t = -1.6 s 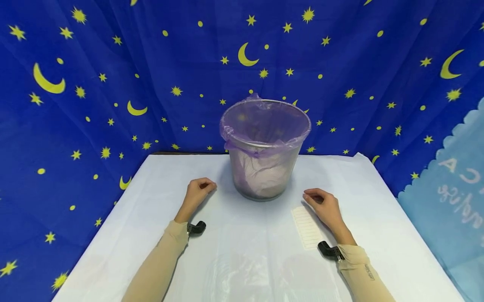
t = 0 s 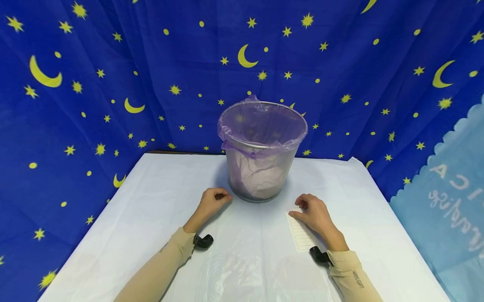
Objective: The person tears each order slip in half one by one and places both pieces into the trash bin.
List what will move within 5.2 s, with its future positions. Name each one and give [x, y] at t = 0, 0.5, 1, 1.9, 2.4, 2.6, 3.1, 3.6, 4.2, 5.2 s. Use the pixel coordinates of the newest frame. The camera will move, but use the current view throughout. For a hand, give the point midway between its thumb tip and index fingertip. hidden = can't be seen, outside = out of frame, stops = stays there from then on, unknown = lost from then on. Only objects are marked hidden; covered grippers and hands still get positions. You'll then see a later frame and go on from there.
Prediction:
white lined paper order slip: [302, 232] [302, 230] [300, 232] [298, 233] [282, 237] [275, 236] [269, 233] [270, 229] [264, 226] [262, 233]
left hand: [229, 198] [229, 198] [229, 197] [229, 198] [231, 200] [236, 203] [253, 219] [259, 224] [256, 219] [256, 218]
right hand: [292, 209] [292, 213] [293, 215] [289, 217] [276, 221] [271, 222] [267, 217] [269, 213] [269, 213] [261, 222]

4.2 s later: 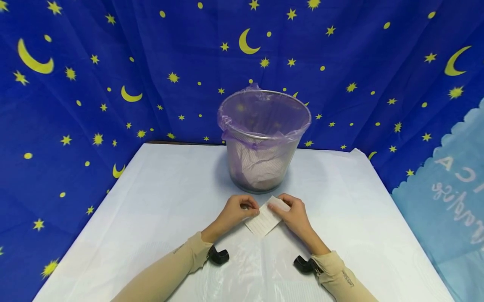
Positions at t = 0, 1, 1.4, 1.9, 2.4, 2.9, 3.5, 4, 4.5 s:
white lined paper order slip: [265, 218] [262, 225] [261, 224] [263, 219] [265, 211] [265, 204] [268, 193] [268, 185] [270, 177]
left hand: [257, 211] [257, 210] [257, 209] [259, 206] [262, 200] [263, 191] [263, 181] [264, 171] [267, 163]
right hand: [269, 205] [262, 214] [261, 213] [263, 208] unknown

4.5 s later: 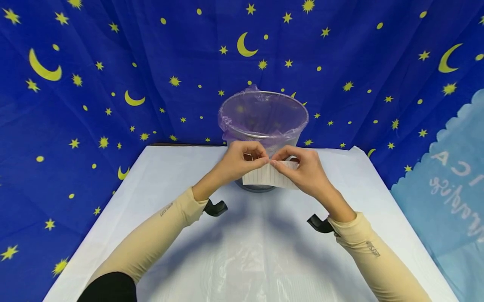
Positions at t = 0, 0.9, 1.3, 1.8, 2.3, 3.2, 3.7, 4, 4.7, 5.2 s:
white lined paper order slip: [269, 174] [273, 160] [275, 151] [273, 137] [271, 121] [271, 102] [272, 93] [271, 92] [270, 94] [275, 93]
left hand: [266, 161] [269, 145] [271, 136] [271, 121] [269, 104] [266, 85] [266, 76] [267, 74] [266, 79] [264, 93]

